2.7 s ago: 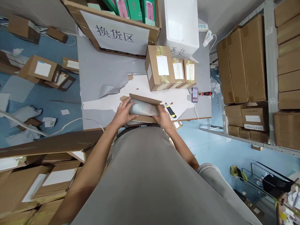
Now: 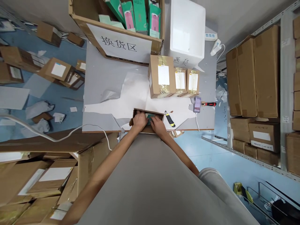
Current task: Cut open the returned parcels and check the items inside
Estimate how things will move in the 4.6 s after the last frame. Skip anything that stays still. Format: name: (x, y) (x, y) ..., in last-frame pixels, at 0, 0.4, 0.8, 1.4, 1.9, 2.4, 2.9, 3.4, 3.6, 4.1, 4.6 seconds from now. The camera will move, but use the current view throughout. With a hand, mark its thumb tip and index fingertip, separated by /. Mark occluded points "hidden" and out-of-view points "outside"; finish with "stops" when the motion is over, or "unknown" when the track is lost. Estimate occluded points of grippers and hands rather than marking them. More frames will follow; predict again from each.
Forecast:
white foam wrapping sheet: (135, 91) (135, 91) (135, 91) (135, 91) (135, 91) (135, 91) (135, 91) (130, 95) (124, 94) (141, 108) (143, 126)
teal and white product box: (149, 119) (147, 119) (153, 110) (158, 114) (159, 111) (180, 52) (175, 32) stops
left hand: (151, 117)/(148, 114) (148, 119)/(148, 113) (145, 113)/(144, 110) (159, 113)/(154, 109) (167, 110)/(158, 103) (193, 58)/(187, 41) (124, 87)/(120, 86) (128, 104)/(118, 95) (123, 104)/(119, 90) (137, 111)/(138, 100) (143, 127)/(139, 128)
right hand: (151, 122)/(148, 118) (147, 122)/(153, 124) (158, 110)/(162, 115) (181, 115)/(168, 111) (173, 114)/(175, 104) (199, 59)/(202, 49) (149, 98)/(150, 97) (132, 89)/(140, 87) (121, 97)/(124, 90) (137, 120)/(139, 99) (141, 137)/(141, 124)

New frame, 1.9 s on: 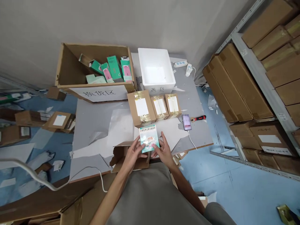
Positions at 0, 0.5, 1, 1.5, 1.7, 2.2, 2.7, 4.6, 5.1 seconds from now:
small cardboard parcel with white label: (129, 157) (129, 157) (129, 157) (129, 157) (129, 157) (129, 157) (129, 157) (192, 212) outside
white foam wrapping sheet: (120, 127) (120, 127) (120, 127) (117, 131) (107, 134) (116, 149) (125, 165) (181, 194) hidden
teal and white product box: (149, 138) (155, 82) (148, 70) stops
left hand: (145, 142)/(141, 134) (147, 97)/(141, 84) (106, 128)/(103, 127) (115, 141)/(106, 134) (106, 144)/(102, 131) (108, 156)/(112, 142) (123, 168)/(120, 169) (184, 186)/(180, 184) outside
right hand: (152, 145)/(157, 132) (156, 93)/(161, 83) (130, 133)/(132, 130) (116, 127)/(126, 121) (101, 139)/(107, 130) (114, 163)/(109, 142) (123, 180)/(121, 165) (188, 218)/(184, 211) outside

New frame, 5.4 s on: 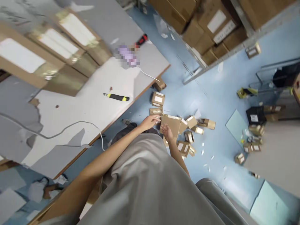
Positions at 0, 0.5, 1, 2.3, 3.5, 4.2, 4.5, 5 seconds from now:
large yellow-taped cardboard parcel: (35, 66) (35, 66) (34, 63) (65, 115) (61, 112) (66, 115) (72, 103) (75, 103)
left hand: (158, 120)/(161, 118) (76, 113)/(82, 110) (58, 93)/(42, 91) (77, 134)/(70, 135) (43, 137)/(40, 135) (45, 137)/(47, 136) (40, 114)/(47, 110) (52, 110)/(54, 107)
right hand: (164, 122)/(161, 124) (108, 95)/(112, 95) (55, 68)/(62, 64) (84, 112)/(86, 101) (81, 97)/(85, 92) (85, 98)/(94, 97) (104, 84)/(111, 86) (104, 84)/(112, 87)

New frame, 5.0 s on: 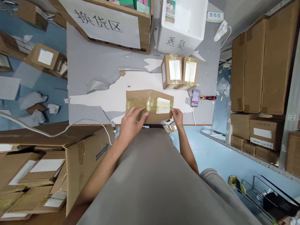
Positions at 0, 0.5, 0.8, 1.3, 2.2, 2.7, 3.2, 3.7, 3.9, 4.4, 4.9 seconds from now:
large yellow-taped cardboard parcel: (150, 106) (123, 107) (117, 104) (136, 110) (126, 91) (122, 89) (122, 89) (121, 89) (123, 89) (130, 103) (129, 103)
small yellow-taped cardboard parcel: (172, 71) (172, 71) (172, 71) (172, 71) (172, 71) (170, 70) (157, 63) stops
small yellow-taped cardboard parcel: (189, 72) (189, 72) (189, 72) (189, 72) (189, 72) (187, 71) (174, 65) stops
black and yellow utility knife: (164, 114) (164, 114) (164, 114) (164, 114) (164, 114) (164, 114) (164, 114) (160, 106) (158, 95) (158, 100) (119, 106)
left hand: (147, 113)/(146, 109) (96, 108)/(97, 109) (90, 106)/(91, 109) (115, 111)/(113, 110) (118, 87)/(109, 78) (167, 80)/(163, 72) (150, 79)/(145, 70) (103, 101)/(89, 97) (104, 97)/(95, 94) (111, 109)/(106, 100) (113, 110)/(113, 101)
right hand: (172, 108)/(172, 110) (130, 111)/(136, 112) (108, 108)/(112, 104) (153, 112)/(157, 109) (155, 87)/(156, 82) (186, 77)/(186, 78) (168, 87)/(173, 85) (161, 112)/(161, 109) (155, 98)/(155, 97) (157, 105)/(157, 104) (122, 110)/(122, 103)

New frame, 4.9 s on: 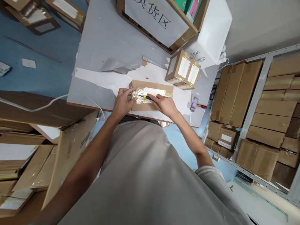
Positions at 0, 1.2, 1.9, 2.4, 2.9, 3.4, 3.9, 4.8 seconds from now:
large yellow-taped cardboard parcel: (151, 96) (151, 96) (145, 95) (142, 94) (161, 98) (168, 97) stops
black and yellow utility knife: (149, 97) (171, 97) (169, 99) (163, 99) (177, 98) (166, 103) (160, 104) (155, 110)
left hand: (136, 98)/(135, 90) (135, 97)/(134, 88) (131, 97)/(128, 88) (119, 92)/(114, 88) (155, 96)/(150, 94) (157, 88)/(154, 86) (159, 88)/(154, 86) (157, 90)/(154, 89)
right hand: (151, 101)/(148, 94) (177, 98)/(173, 97) (173, 102)/(170, 100) (168, 97)/(162, 98) (182, 101)/(178, 95) (168, 106)/(167, 97) (162, 106)/(160, 98) (159, 115)/(156, 109)

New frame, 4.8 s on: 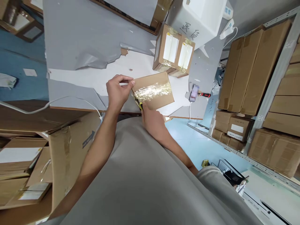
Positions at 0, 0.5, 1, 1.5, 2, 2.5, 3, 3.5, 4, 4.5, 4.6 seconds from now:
large yellow-taped cardboard parcel: (153, 91) (150, 92) (151, 95) (148, 96) (146, 96) (147, 96) (148, 96) (148, 98) (136, 98) (130, 96) (140, 96)
black and yellow utility knife: (140, 105) (173, 95) (170, 100) (169, 99) (169, 95) (169, 101) (169, 105) (168, 107) (179, 100) (160, 97) (169, 96)
left hand: (134, 82)/(132, 81) (133, 81)/(130, 79) (167, 96)/(167, 89) (164, 96)/(164, 88) (163, 95)/(166, 88) (162, 96)/(166, 88) (162, 97)/(166, 90) (164, 99)/(167, 89) (152, 98)/(153, 87) (113, 99)/(106, 85) (125, 100)/(117, 87)
right hand: (142, 111)/(140, 105) (172, 98)/(171, 89) (170, 103)/(168, 96) (170, 103)/(167, 96) (168, 103)/(169, 91) (171, 111)/(171, 100) (171, 112)/(169, 106) (170, 114)/(169, 106) (180, 97)/(176, 99) (159, 93)/(157, 97) (168, 93)/(166, 95)

